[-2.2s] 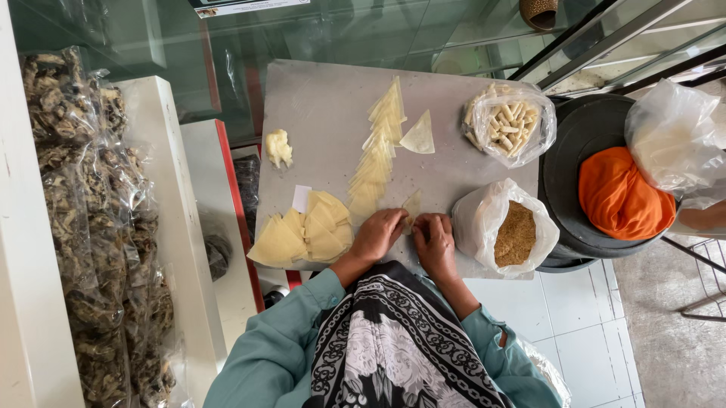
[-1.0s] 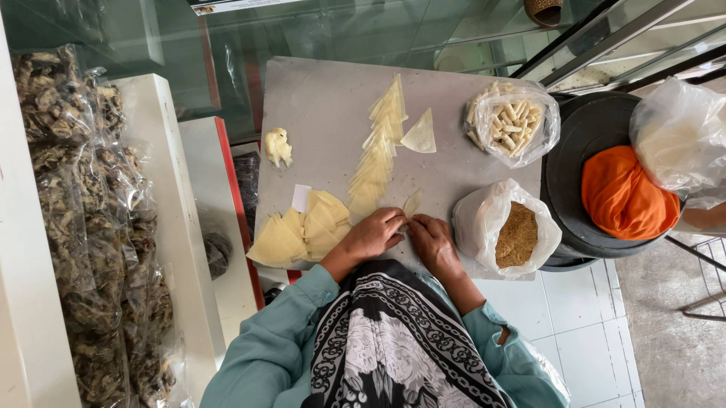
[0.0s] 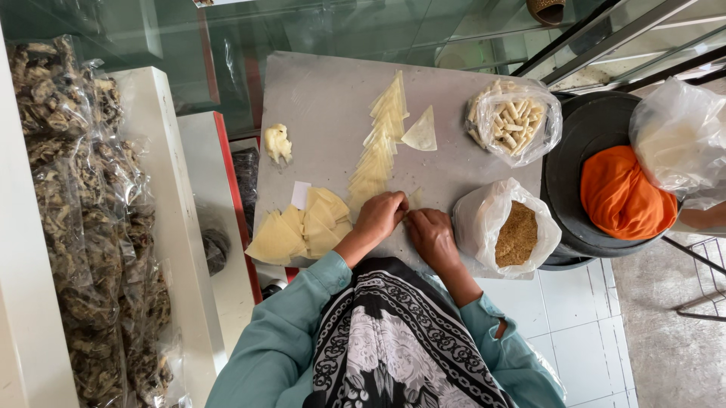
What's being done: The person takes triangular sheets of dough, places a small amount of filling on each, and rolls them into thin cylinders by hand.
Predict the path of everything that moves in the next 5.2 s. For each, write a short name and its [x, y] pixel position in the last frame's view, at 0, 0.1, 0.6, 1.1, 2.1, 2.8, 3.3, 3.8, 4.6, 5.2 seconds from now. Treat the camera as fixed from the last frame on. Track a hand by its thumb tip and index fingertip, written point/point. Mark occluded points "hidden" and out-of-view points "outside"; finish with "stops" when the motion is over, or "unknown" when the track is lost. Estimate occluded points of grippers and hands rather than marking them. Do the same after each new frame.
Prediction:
triangular dough sheet: [412, 205] [411, 207] [409, 207] [409, 204] [408, 205] [406, 199] [407, 188] [410, 183] [421, 174] hidden
left hand: [404, 212]/[403, 207] [405, 212]/[403, 209] [401, 215]/[400, 213] [405, 211]/[402, 209] [404, 208]/[399, 203] [401, 205]/[401, 201] [398, 188]/[397, 183] [393, 191]/[392, 186] [400, 175]/[397, 173] [411, 150]/[406, 144]
right hand: [410, 223]/[410, 216] [408, 222]/[409, 216] [413, 216]/[414, 209] [412, 220]/[408, 215] [410, 211]/[410, 209] [413, 212]/[410, 203] [420, 207]/[423, 178] [423, 195]/[423, 166] [423, 177]/[428, 172] [541, 217]/[541, 215]

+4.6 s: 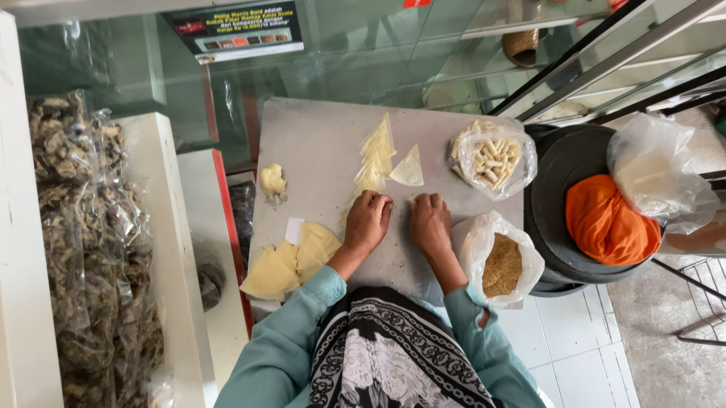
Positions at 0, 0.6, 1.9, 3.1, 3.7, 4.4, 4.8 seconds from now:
triangular dough sheet: [408, 169] [413, 175] [404, 234] [404, 234] [404, 234] [403, 233] [401, 228]
left hand: [391, 204]/[389, 203] [402, 179]/[398, 174] [391, 242]/[386, 239] [390, 237]/[390, 232] stops
right hand: [414, 205]/[418, 201] [526, 241]/[527, 239] [468, 249]/[467, 248] [420, 246]/[418, 236] [489, 257]/[489, 251] [416, 240]/[419, 239] [405, 237]/[406, 232]

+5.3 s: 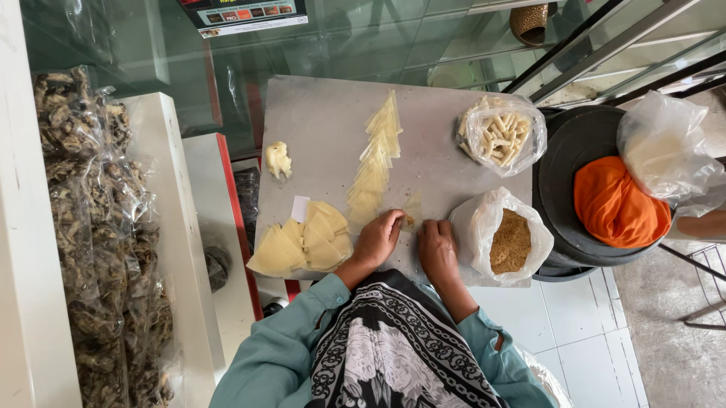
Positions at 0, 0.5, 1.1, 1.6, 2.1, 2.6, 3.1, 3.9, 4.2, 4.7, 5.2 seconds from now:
right hand: [421, 232]/[425, 225] [425, 227]/[425, 218] [413, 226]/[415, 220] [410, 229]/[413, 222] [413, 226]/[412, 221] [417, 218]/[416, 211] [411, 220]/[412, 215] [414, 219]/[413, 216] [413, 222]/[416, 217] [416, 227]/[410, 216] [415, 223]/[409, 214]

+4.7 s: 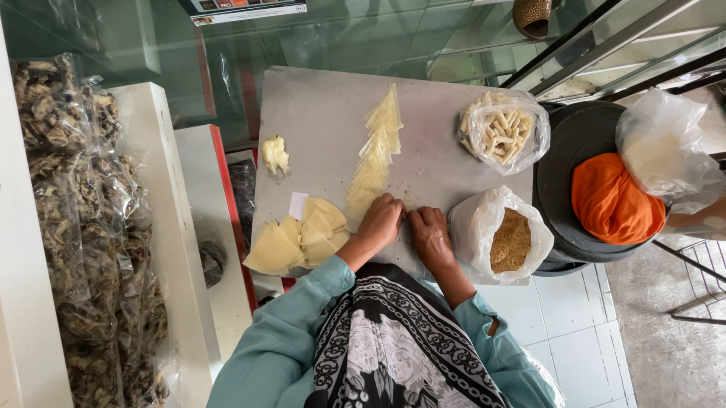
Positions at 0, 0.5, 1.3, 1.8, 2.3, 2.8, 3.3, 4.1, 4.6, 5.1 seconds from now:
triangular dough sheet: [407, 205] [405, 205] [405, 204] [397, 190] [397, 196] [407, 166] [404, 164] hidden hidden hidden
left hand: [402, 214]/[401, 213] [401, 215]/[401, 212] [395, 215]/[399, 210] [379, 192]/[380, 185] [382, 198]/[383, 194] [377, 199]/[377, 193] [374, 204]/[373, 198] [352, 210]/[344, 198] [350, 217]/[343, 216] [354, 207]/[350, 207]
right hand: [415, 225]/[409, 214] [413, 221]/[407, 212] [415, 225]/[410, 206] [383, 208]/[406, 170] [386, 215]/[405, 179] [416, 181]/[417, 165] [409, 169]/[410, 165] [395, 217]/[392, 205] [358, 242]/[363, 224] [365, 226]/[362, 219]

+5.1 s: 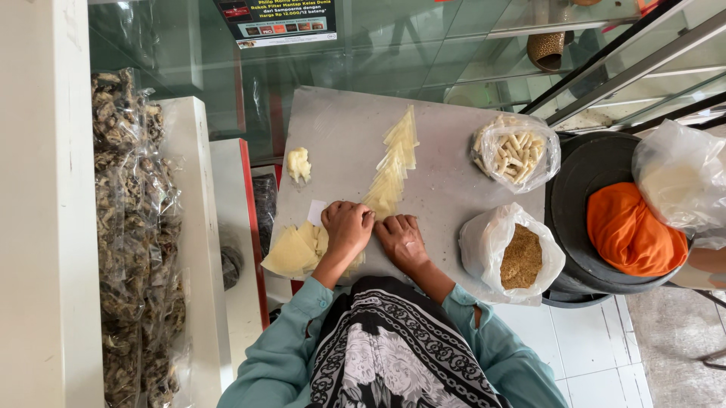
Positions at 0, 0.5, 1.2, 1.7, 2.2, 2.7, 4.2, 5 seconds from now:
triangular dough sheet: hidden hidden hidden hidden [382, 209] [378, 210] [427, 224] [427, 224]
left hand: [372, 215]/[368, 215] [373, 227]/[368, 216] [373, 224]/[370, 215] [374, 229]/[360, 212] [373, 216]/[366, 222] [369, 215]/[371, 212] [410, 232]/[401, 225] [414, 234]/[413, 226]
right hand: [382, 234]/[379, 227] [411, 245]/[424, 213] [449, 261]/[429, 241] [437, 245]/[428, 233] [374, 238]/[375, 224] [374, 238]/[379, 218] [494, 243]/[494, 235] [506, 264]/[505, 256]

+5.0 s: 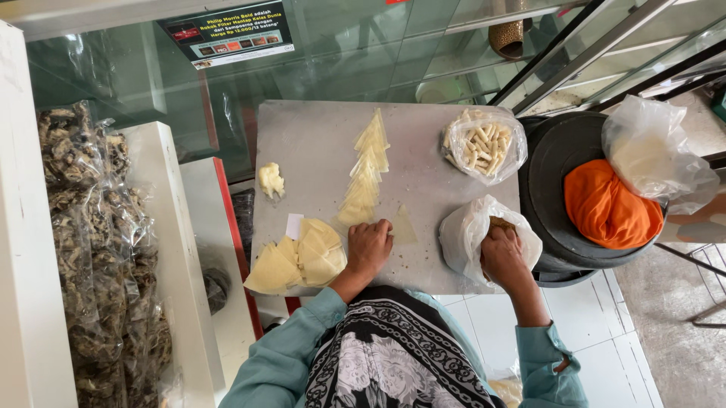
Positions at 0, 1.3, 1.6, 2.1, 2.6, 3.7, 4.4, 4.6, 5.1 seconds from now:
right hand: [486, 254]/[483, 246] [399, 229]/[398, 224] [404, 230]/[404, 224] [409, 241]/[412, 231] [409, 237]/[409, 230] [412, 232]/[406, 225] [399, 233]/[405, 225] [399, 235]/[401, 226] [405, 237]/[400, 226]

